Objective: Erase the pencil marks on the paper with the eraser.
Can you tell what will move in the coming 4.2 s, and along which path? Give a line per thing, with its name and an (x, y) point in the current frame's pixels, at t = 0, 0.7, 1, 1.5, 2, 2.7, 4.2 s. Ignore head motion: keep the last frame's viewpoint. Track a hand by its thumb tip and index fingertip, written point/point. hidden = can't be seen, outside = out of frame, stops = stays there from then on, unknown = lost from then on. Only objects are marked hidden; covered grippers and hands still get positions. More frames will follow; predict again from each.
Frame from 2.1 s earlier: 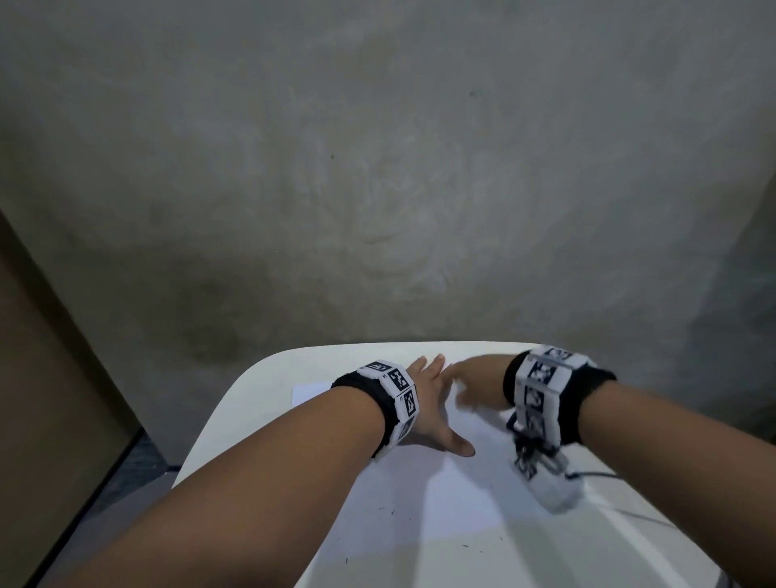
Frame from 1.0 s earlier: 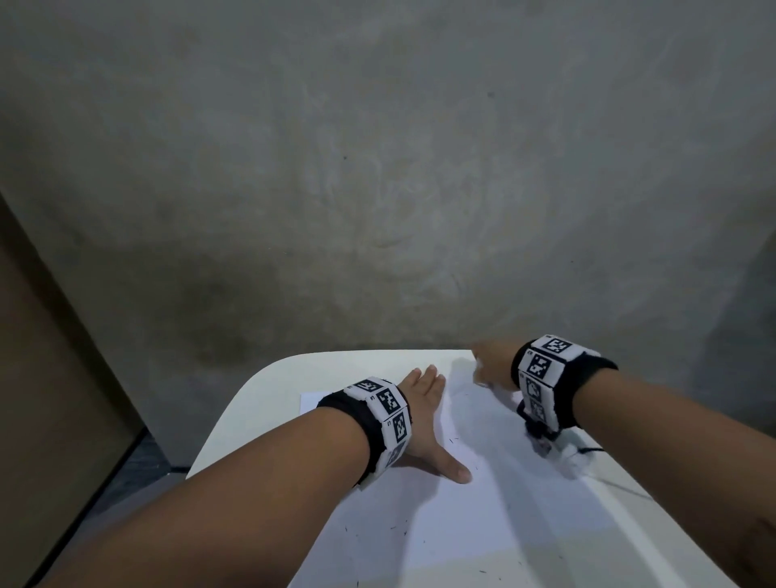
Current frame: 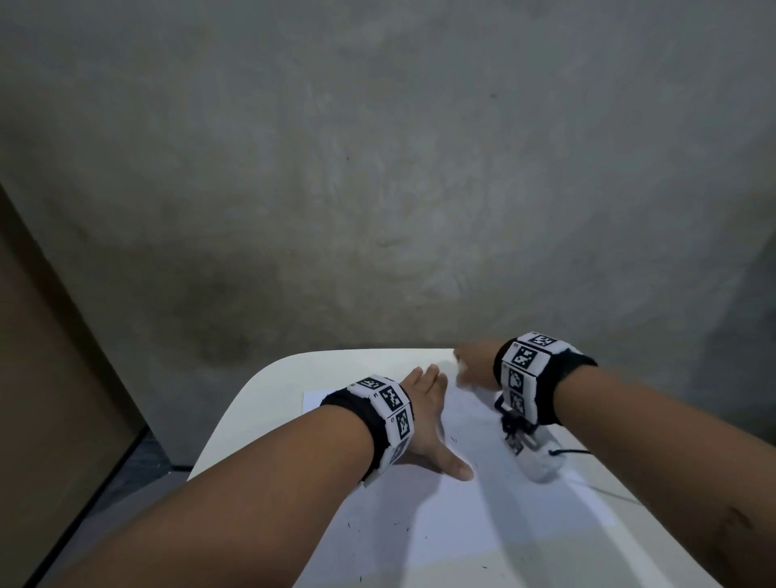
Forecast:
white eraser: (462, 381) (452, 387) (448, 390) (453, 380) (431, 387) hidden (485, 377)
left hand: (467, 475)/(448, 373) (446, 484)/(429, 374) (445, 484)/(428, 375) (427, 493)/(414, 379) (427, 494)/(416, 380) (428, 496)/(415, 379) (465, 440)/(441, 367)
right hand: (461, 381)/(469, 383) (445, 388)/(448, 387) (450, 382)/(450, 375) (454, 372)/(461, 372) (434, 384)/(441, 383) (432, 390)/(426, 382) (480, 375)/(493, 390)

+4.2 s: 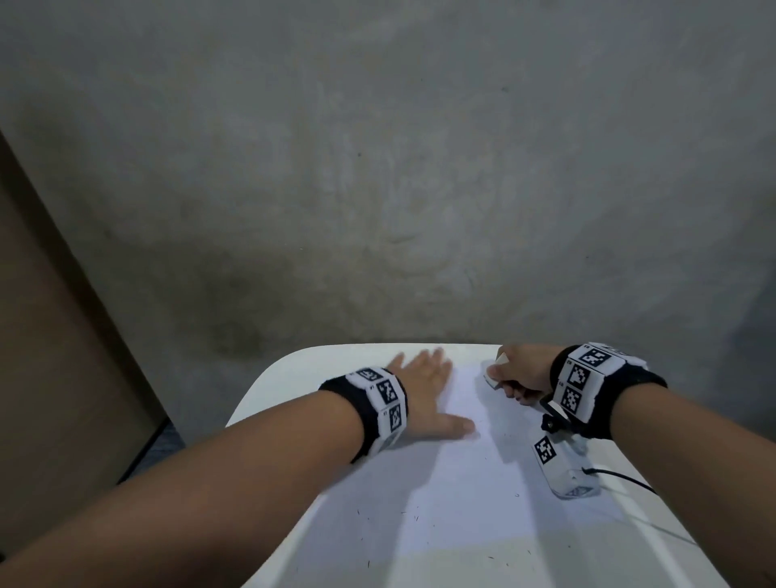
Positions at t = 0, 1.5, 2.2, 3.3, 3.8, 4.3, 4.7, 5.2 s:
white eraser: (495, 372) hidden (413, 382) (411, 383) (446, 361) (405, 374) hidden hidden
left hand: (473, 434)/(451, 362) (400, 469)/(392, 369) (401, 467)/(393, 370) (401, 467)/(392, 369) (449, 488)/(435, 392) (375, 464)/(361, 370) stops
right hand: (490, 370)/(502, 385) (425, 386)/(428, 388) (418, 377)/(424, 378) (407, 380)/(409, 374) (449, 357)/(453, 374) (414, 380)/(419, 377) (398, 399)/(392, 386) (398, 387)/(405, 381)

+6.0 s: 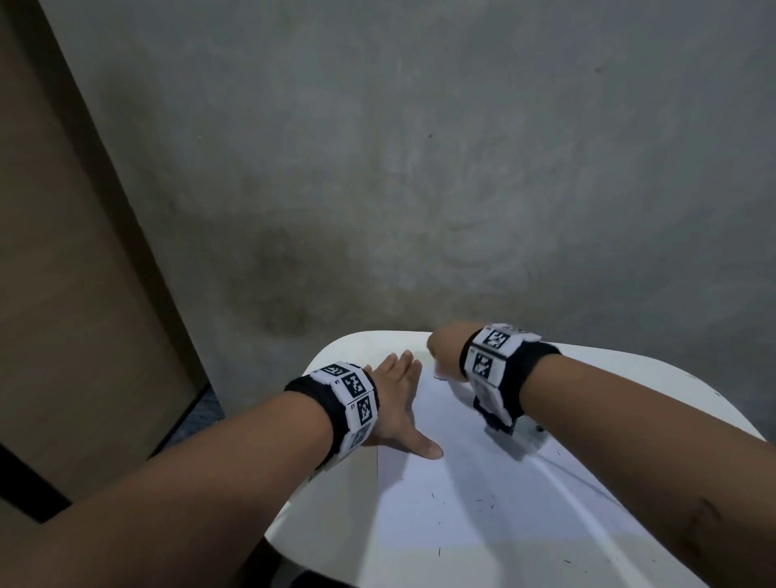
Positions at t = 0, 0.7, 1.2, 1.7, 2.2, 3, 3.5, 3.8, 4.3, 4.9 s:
white eraser: (440, 372) hidden hidden (474, 379) (482, 374) (474, 362) hidden hidden hidden hidden
right hand: (444, 375)/(450, 372) (434, 384)/(436, 379) unknown

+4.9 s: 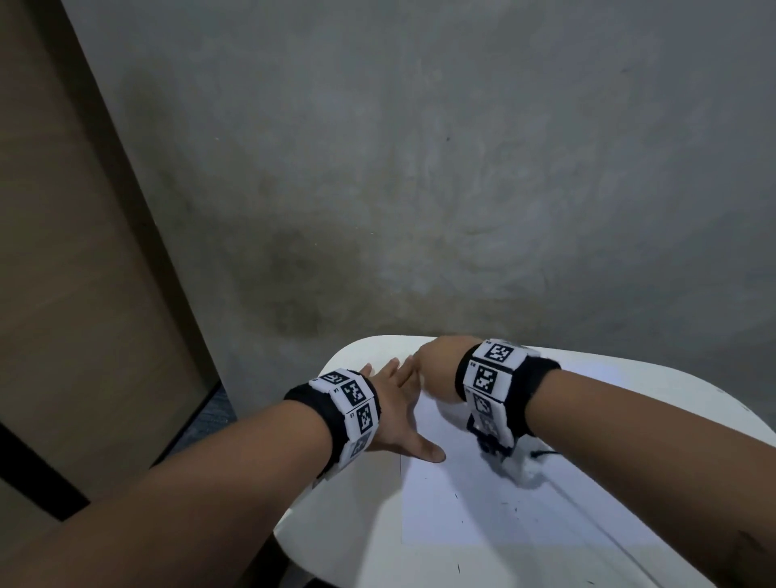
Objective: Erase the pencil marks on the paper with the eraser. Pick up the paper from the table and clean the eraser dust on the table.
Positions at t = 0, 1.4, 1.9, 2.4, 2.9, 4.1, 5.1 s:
white eraser: hidden hidden (447, 383) (466, 423) (454, 423) (454, 500) (522, 446)
left hand: (441, 457)/(427, 367) (440, 456)/(424, 373) (439, 457)/(423, 364) (437, 453)/(421, 363) (437, 450)/(421, 362) (435, 442)/(435, 376) (439, 441)/(445, 377)
right hand: (438, 386)/(435, 381) (440, 390)/(438, 384) (451, 384)/(456, 384) (473, 419)/(472, 425) (456, 418)/(460, 417) (463, 514)/(446, 500) (528, 442)/(526, 448)

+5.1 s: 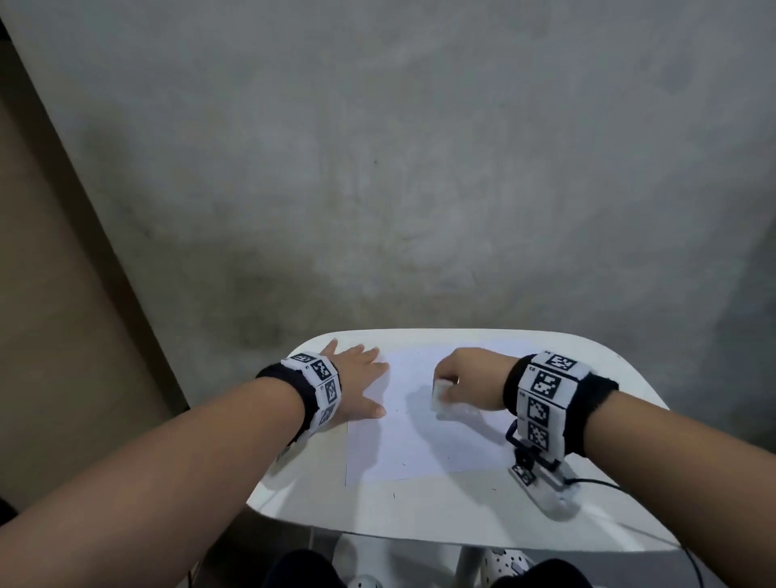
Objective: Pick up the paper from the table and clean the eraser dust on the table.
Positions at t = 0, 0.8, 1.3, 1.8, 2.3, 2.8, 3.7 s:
white eraser: (441, 396) hidden hidden hidden (314, 353) stops
white sheet of paper: (461, 415) (461, 415) (461, 415) (447, 402) (451, 355) (472, 315) (469, 319)
left hand: (382, 409)/(387, 358) (314, 340)/(313, 341) (343, 340)/(342, 335) (357, 337)/(356, 339) (350, 294)/(346, 286) (358, 330)/(364, 315) (352, 355)/(358, 353)
right hand: (446, 393)/(447, 400) (529, 364)/(537, 338) (531, 387)/(539, 358) (523, 388)/(542, 366) (544, 346)/(531, 333) (575, 336)/(566, 320) (575, 365)/(563, 361)

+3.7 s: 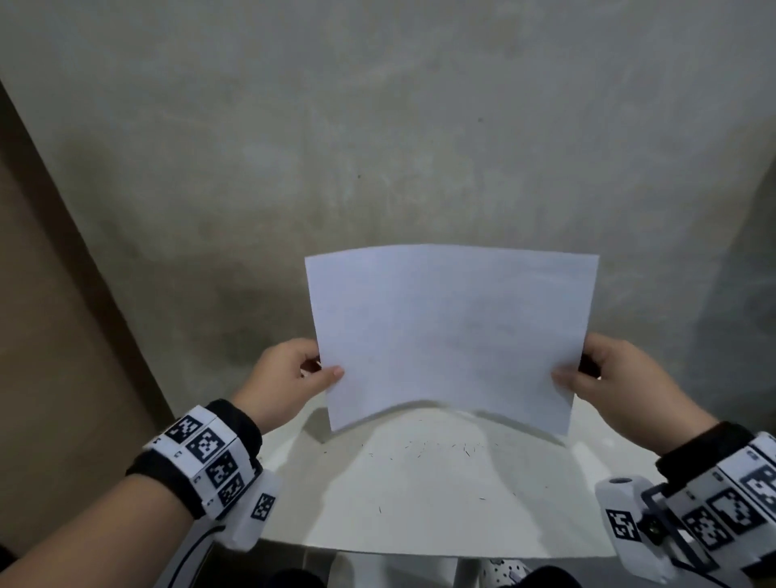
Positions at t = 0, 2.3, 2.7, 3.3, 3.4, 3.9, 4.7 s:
white sheet of paper: (451, 330) (623, 310) (626, 366) (615, 306) (615, 280) (525, 251) (477, 341)
left hand: (338, 369)/(344, 367) (352, 466)/(322, 403) (346, 465)/(329, 397) (445, 432)/(429, 373) (466, 489)/(475, 420) (487, 492)/(513, 443) (398, 334)/(400, 334)
right hand: (557, 372)/(544, 369) (638, 350)/(632, 344) (664, 386)/(676, 390) (638, 278)/(625, 269) (633, 268)/(626, 251) (574, 219)/(558, 212) (517, 327)/(514, 309)

